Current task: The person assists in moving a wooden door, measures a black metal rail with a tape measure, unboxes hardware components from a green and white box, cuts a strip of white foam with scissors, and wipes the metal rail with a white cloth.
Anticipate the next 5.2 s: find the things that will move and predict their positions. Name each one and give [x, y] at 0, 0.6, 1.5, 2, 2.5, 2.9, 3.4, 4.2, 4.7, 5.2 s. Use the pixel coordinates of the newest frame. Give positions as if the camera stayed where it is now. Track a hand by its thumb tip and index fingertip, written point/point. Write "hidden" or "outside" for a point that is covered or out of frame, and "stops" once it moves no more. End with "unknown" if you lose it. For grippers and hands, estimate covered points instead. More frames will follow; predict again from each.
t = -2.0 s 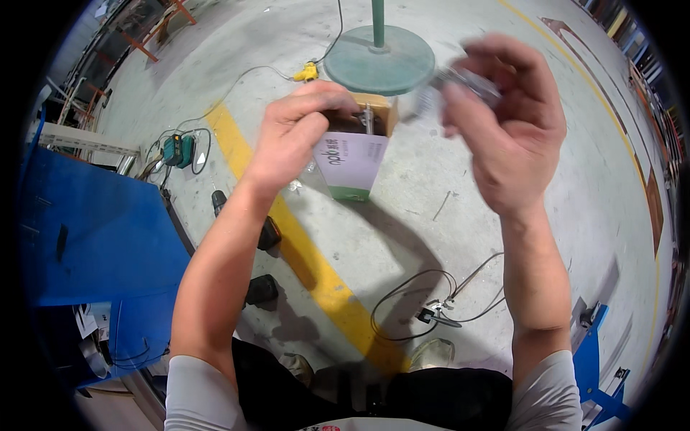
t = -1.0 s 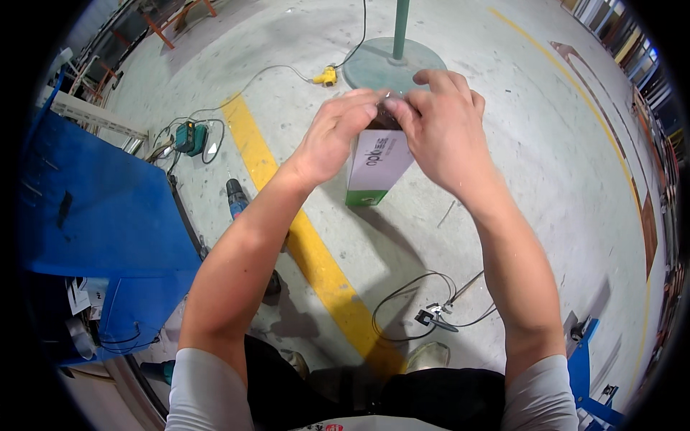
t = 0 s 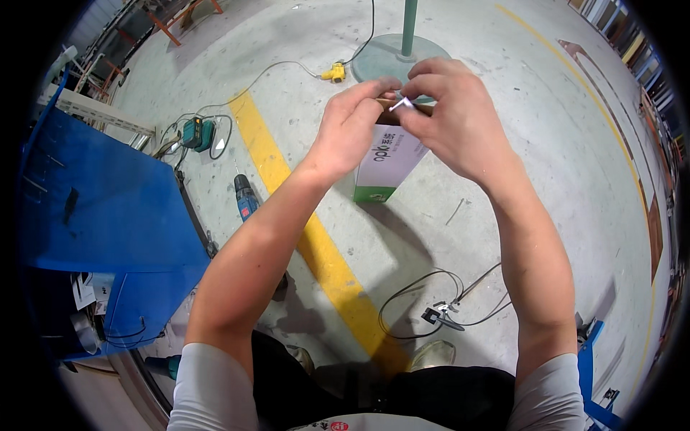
green and white cardboard box: [388, 157] [379, 158] [381, 158] [387, 167] [386, 166] [379, 162] [384, 161] [394, 156] [443, 111] hidden
black belt loop with metal brackets: [439, 312] [439, 312] [443, 311] [445, 292] [352, 272] [436, 279] [423, 279] [402, 316] [434, 290] hidden
left hand: [374, 104]/[400, 91] [357, 89]/[368, 82] [348, 98]/[361, 85] [370, 137]/[377, 113] [398, 151]/[400, 106] [379, 141]/[380, 105] [392, 134]/[387, 95] [383, 168]/[383, 131] [409, 170]/[410, 137] unknown
right hand: [415, 104]/[414, 93] [428, 275]/[434, 238] [447, 323]/[456, 314] [453, 305]/[455, 281] [351, 273]/[348, 229] [452, 279]/[448, 253] [433, 281]/[429, 269] [453, 302]/[447, 279] [451, 271]/[446, 273] unknown

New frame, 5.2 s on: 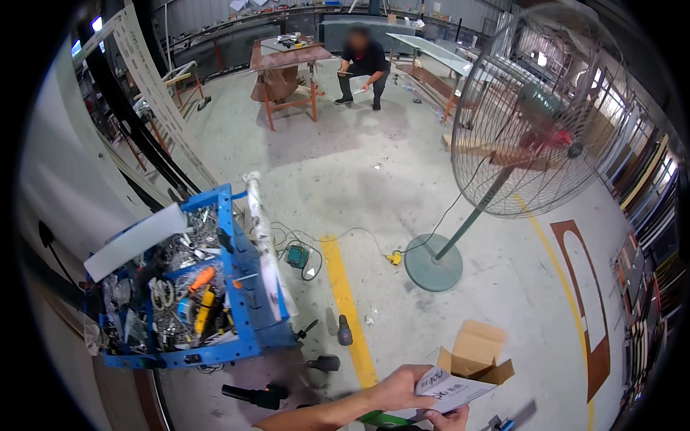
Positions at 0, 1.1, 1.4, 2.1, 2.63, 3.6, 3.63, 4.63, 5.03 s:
green and white cardboard box: [442, 392] outside [137, 401] [131, 338] stops
black belt loop with metal brackets: hidden outside outside outside outside hidden hidden [171, 380] hidden
left hand: [430, 403]/[440, 381] [135, 416]/[155, 424] [95, 342]/[104, 350] [121, 389]/[132, 399] [121, 414]/[126, 425] unknown
right hand: [424, 413]/[433, 395] outside outside [140, 423]/[147, 422] unknown

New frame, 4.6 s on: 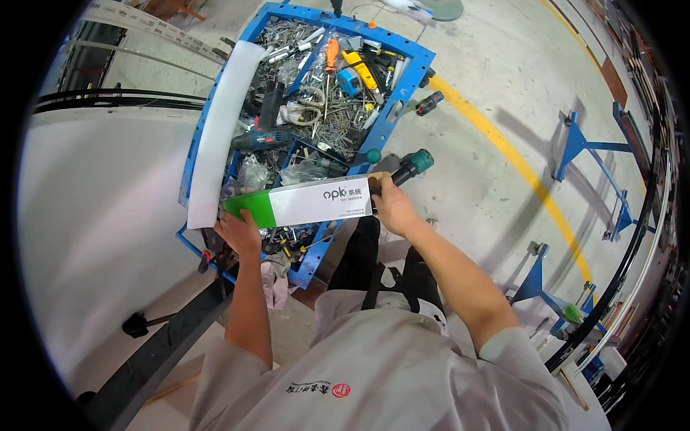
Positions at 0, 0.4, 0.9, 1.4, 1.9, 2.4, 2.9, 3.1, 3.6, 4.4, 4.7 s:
long white foam sleeve: [219, 131] [219, 131] [219, 131] [219, 131] [219, 131] [218, 125] [281, 205] [283, 259] [314, 257] [291, 233] [286, 219]
scissors with pale handles: [305, 113] [305, 113] [305, 113] [305, 113] [305, 113] [305, 113] [305, 113] [305, 113] [294, 111] [386, 148] [365, 160]
left hand: [249, 211]/[232, 209] [242, 210]/[231, 219] [242, 209]/[238, 212] [246, 213]/[240, 216] [248, 213]/[240, 221] [215, 151]/[209, 152] [289, 267]/[281, 253] [282, 263]/[278, 250] [316, 259]/[320, 242] [296, 186]/[303, 172] [297, 178]/[304, 167]
right hand: [376, 196]/[380, 185] [366, 175]/[371, 178] [369, 180]/[369, 176] [346, 177]/[349, 183] [358, 184]/[358, 184] [411, 142]/[412, 141] [284, 216]/[274, 206] [306, 225]/[300, 221] [310, 106]/[299, 89] [394, 178]/[380, 147] [364, 184]/[366, 165]

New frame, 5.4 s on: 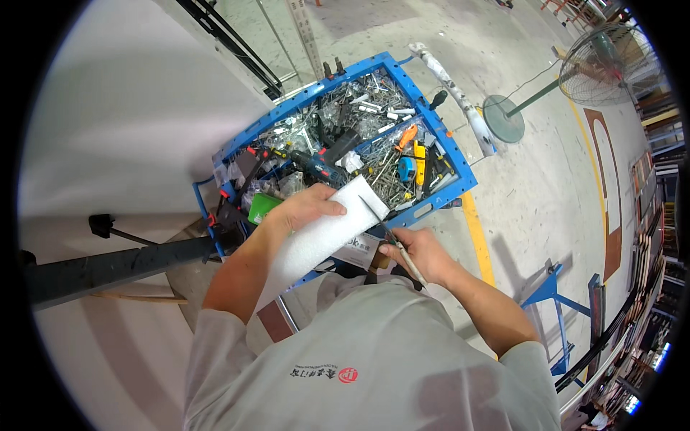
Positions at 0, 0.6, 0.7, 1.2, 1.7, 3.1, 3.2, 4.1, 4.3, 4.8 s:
long white foam sleeve: [313, 239] [306, 243] [306, 243] [297, 249] [315, 256] [305, 247] [308, 253] [320, 257] [318, 259] [306, 261]
scissors with pale handles: [391, 237] [386, 232] [385, 232] [382, 229] [407, 243] [378, 232] [376, 231] [402, 250] [398, 250] [383, 239]
left hand: [343, 215]/[348, 211] [349, 219]/[353, 219] [349, 219]/[353, 219] [349, 223]/[350, 222] [341, 230]/[344, 227] [336, 228]/[339, 226] [340, 232]/[343, 229] [350, 232]/[353, 230] [346, 237]/[349, 233] [342, 240]/[345, 236]
right hand: [384, 249]/[395, 249] [371, 236]/[385, 243] [370, 234]/[385, 242] [367, 227]/[376, 234] [395, 250]/[398, 239] [365, 234]/[376, 242] [363, 237]/[371, 237] [391, 258]/[403, 258] [386, 259]/[396, 256] [369, 243]/[385, 254]

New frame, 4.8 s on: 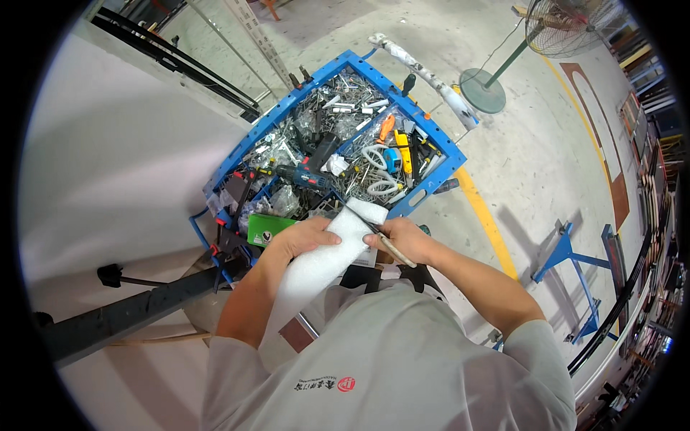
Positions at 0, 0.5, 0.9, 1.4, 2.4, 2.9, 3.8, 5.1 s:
long white foam sleeve: [309, 272] [324, 283] [320, 270] [321, 266] [314, 262] [307, 264] [314, 263] [318, 262]
scissors with pale handles: [379, 235] [383, 231] [393, 247] [396, 244] [392, 235] [385, 226] [383, 238] [397, 245]
left hand: [340, 244]/[343, 240] [338, 260]/[344, 253] [339, 242]/[343, 239] [338, 236]/[344, 234] [336, 243]/[338, 237] [330, 241]/[332, 238] [337, 232]/[340, 228] [338, 235]/[341, 234]
right hand: [366, 241]/[386, 249] [369, 242]/[378, 238] [381, 260]/[392, 255] [384, 256]/[395, 252] [375, 247]/[389, 244] [376, 238]/[390, 240] [372, 249]/[386, 249] [387, 262]/[396, 252]

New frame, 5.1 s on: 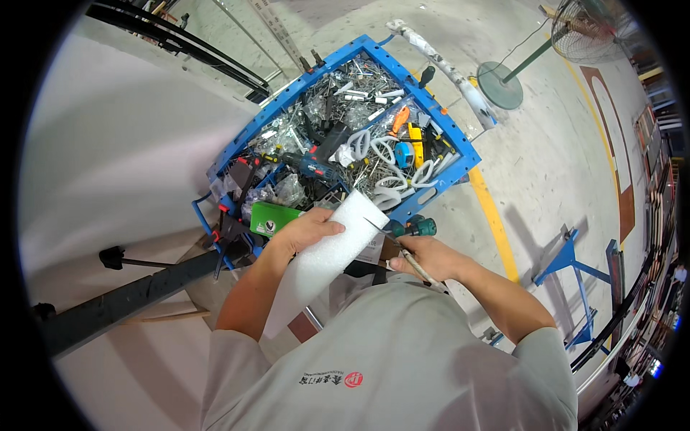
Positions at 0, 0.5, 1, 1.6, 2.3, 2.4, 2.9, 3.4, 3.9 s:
long white foam sleeve: [320, 259] [321, 260] [313, 270] [218, 206] [238, 168] stops
scissors with pale handles: [403, 252] [405, 247] [381, 245] [314, 214] [315, 222] [315, 222] [315, 222] [315, 222] hidden
white foam ring: [391, 183] [391, 183] [391, 183] [391, 183] [391, 183] [391, 183] [381, 190] [356, 208] [336, 221]
white foam ring: [386, 198] [386, 198] [386, 198] [386, 198] [373, 208] [364, 210] [341, 204] [337, 210] [319, 227]
white foam ring: hidden hidden hidden [368, 177] [375, 191] [366, 192] [334, 185] [330, 186] [314, 199]
left hand: [343, 231]/[346, 229] [347, 230]/[351, 228] [343, 243]/[346, 240] [263, 196]/[259, 183] [370, 199]/[369, 202] [366, 200]/[370, 202] [341, 197]/[348, 186] [339, 209]/[347, 195] [322, 217]/[331, 204]
right hand: [391, 265]/[401, 252] [388, 254]/[401, 254] [367, 250]/[381, 254] [328, 237]/[322, 219] [383, 212]/[393, 206] [373, 210]/[383, 203] [387, 194]/[391, 193] [429, 178]/[438, 174] [433, 181]/[438, 176]

